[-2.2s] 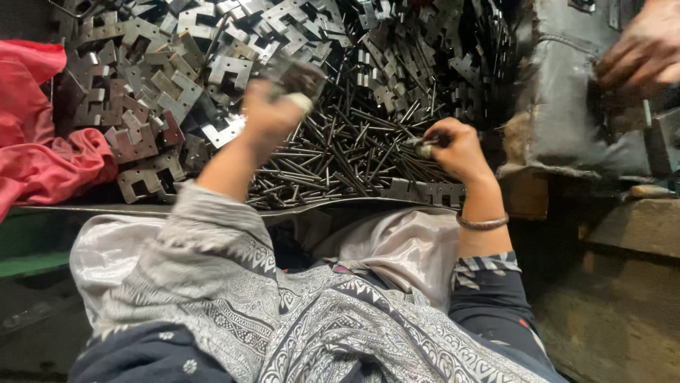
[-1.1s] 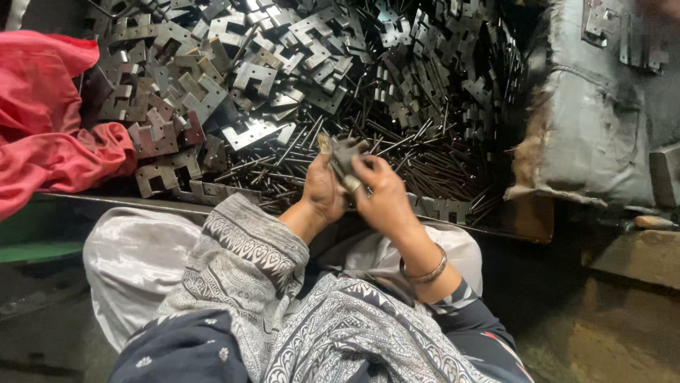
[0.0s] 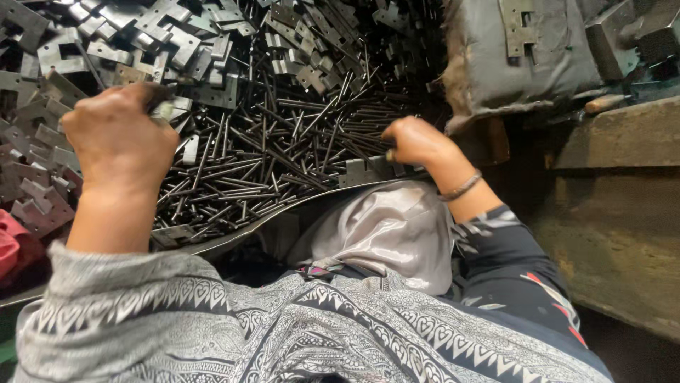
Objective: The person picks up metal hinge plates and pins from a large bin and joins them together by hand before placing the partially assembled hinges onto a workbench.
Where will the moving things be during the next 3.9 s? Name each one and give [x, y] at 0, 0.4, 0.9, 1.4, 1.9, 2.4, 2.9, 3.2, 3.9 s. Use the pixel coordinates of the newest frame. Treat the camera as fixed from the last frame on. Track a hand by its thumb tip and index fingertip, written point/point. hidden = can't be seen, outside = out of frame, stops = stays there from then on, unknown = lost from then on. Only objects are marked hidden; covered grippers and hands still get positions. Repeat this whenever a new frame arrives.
notched steel hinge plate: [385, 167] [369, 165] [322, 113] [335, 105] [324, 145] [260, 129] [250, 171] [297, 128] [266, 162]
bunch of steel hinge plates: [149, 98] [10, 152] [222, 192] [200, 185] [235, 180] [259, 149] [248, 158] [230, 159] [227, 166]
left hand: [146, 113]/[146, 108] [53, 156]/[2, 120] [209, 195]/[214, 193] [220, 195]/[213, 177] [207, 162]/[225, 143] [257, 143]/[262, 124] [218, 136]/[250, 119] [222, 139]/[238, 115] [253, 154]/[246, 133]
right hand: [389, 151]/[384, 132] [390, 168]/[378, 145] [334, 111]/[338, 100] [371, 115]/[366, 113] [321, 115]/[322, 105] [294, 154]/[279, 116] [287, 178]/[259, 157] [316, 130]/[315, 112] [277, 173]/[267, 148]

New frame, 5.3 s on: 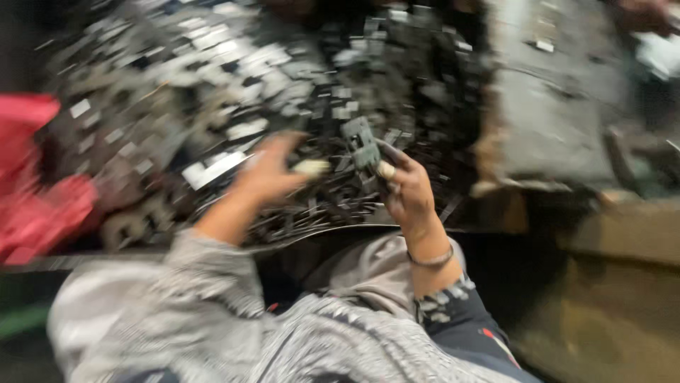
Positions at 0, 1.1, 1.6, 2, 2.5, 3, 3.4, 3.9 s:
notched steel hinge plate: [361, 149] [591, 111] stops
notched steel hinge plate: hidden [393, 196] [340, 174] [334, 163] [343, 155] [345, 150] [353, 160] [641, 111]
bunch of steel hinge plates: hidden [217, 143] [287, 201] [281, 173] [225, 142] [299, 174] hidden hidden
left hand: [303, 174]/[297, 138] [261, 142]/[261, 128] [278, 192]/[279, 193] [270, 174]/[270, 170] [246, 147]/[251, 138] [279, 164]/[298, 149] [309, 190]/[295, 151] [237, 183]/[238, 150]
right hand: [384, 162]/[380, 137] [402, 219]/[394, 208] [345, 210]/[339, 188] [356, 172]/[355, 149] [359, 163]/[355, 153] [353, 172]/[353, 160] [366, 167]/[364, 145] [639, 131]/[658, 110]

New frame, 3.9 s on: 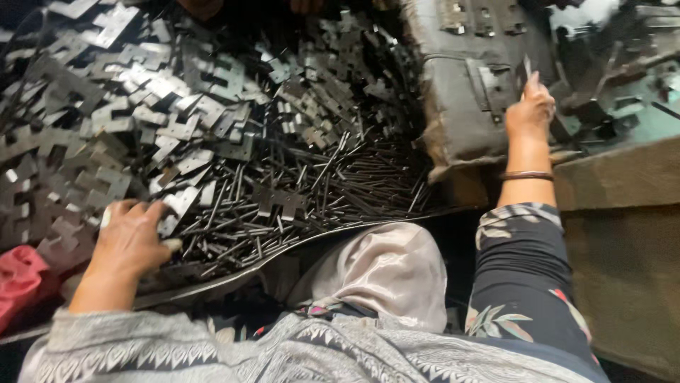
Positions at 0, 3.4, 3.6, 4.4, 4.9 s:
left hand: [173, 243]/[165, 210] [188, 193]/[152, 174] [178, 210]/[147, 192] outside outside
right hand: [531, 92]/[540, 71] [348, 149]/[351, 131] [301, 182]/[296, 168] [318, 168]/[320, 158] [316, 167]/[319, 160]

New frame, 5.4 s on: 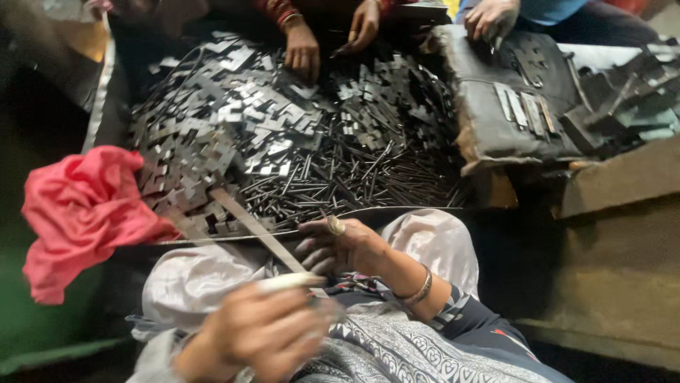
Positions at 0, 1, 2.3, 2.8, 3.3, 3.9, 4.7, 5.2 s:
long metal tongs: [260, 236] [379, 184] [440, 95] [445, 88] [432, 128] [410, 187] [442, 100] [426, 159]
dark maroon rag: hidden hidden [423, 54] [423, 54] [423, 54] [402, 125] [375, 99] [375, 99]
left hand: [314, 325]/[313, 319] [301, 237]/[310, 219] [285, 238]/[290, 218] [286, 239]/[289, 230] [282, 226]/[286, 207] [291, 216]/[294, 203] [296, 219]/[298, 206] [296, 220]/[298, 207]
right hand: [337, 222]/[309, 231] [393, 198]/[391, 180] [431, 106]/[447, 105] [438, 98]/[441, 99] [432, 148]/[440, 153] [417, 211]/[426, 201] [444, 131]/[461, 118] [425, 188]/[450, 165]

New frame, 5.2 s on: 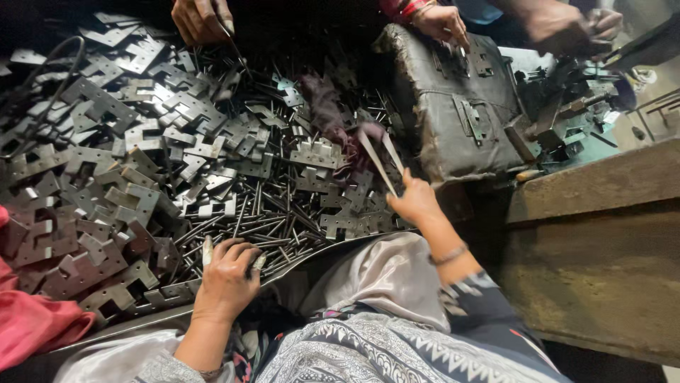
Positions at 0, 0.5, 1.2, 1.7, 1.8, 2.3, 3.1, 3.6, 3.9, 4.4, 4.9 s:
long metal tongs: [385, 164] [390, 180] [358, 176] [400, 148] [394, 136] [370, 149] [382, 160] [324, 143] [372, 134] [352, 114] [337, 116]
right hand: [388, 196]/[408, 168] [397, 220]/[422, 182] [347, 234]/[368, 196] [383, 180]/[390, 173] [380, 166]/[390, 163] [358, 179]/[366, 180] [382, 161]/[385, 157] [318, 144]/[320, 123] [381, 146]/[389, 140] [356, 129]/[369, 124] [338, 122]/[349, 107]

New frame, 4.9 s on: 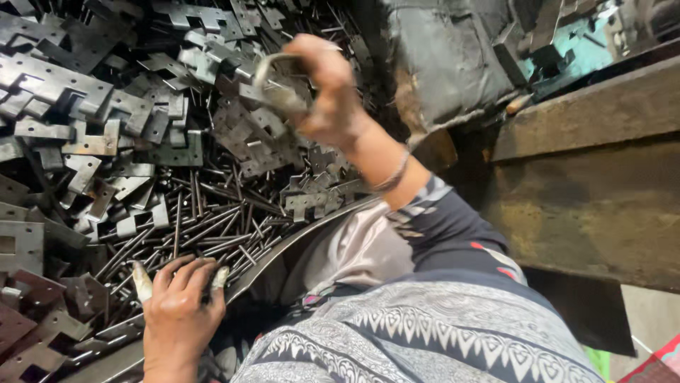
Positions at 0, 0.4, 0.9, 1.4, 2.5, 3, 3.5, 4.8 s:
long metal tongs: [274, 87] [307, 77] [246, 98] [316, 90] [317, 95] [301, 139] [185, 204] [114, 263]
left hand: [215, 284]/[212, 266] [217, 285]/[212, 264] [215, 281]/[210, 260] [222, 279]/[213, 259] [224, 274]/[212, 263] [222, 271]/[208, 262] [222, 258]/[207, 248] outside
right hand: [277, 97]/[290, 70] [315, 94]/[322, 92] [227, 109]/[248, 87] [316, 109]/[331, 111] [318, 108]/[333, 108] [304, 121]/[299, 117] [183, 198]/[169, 180] [215, 264]/[149, 229]

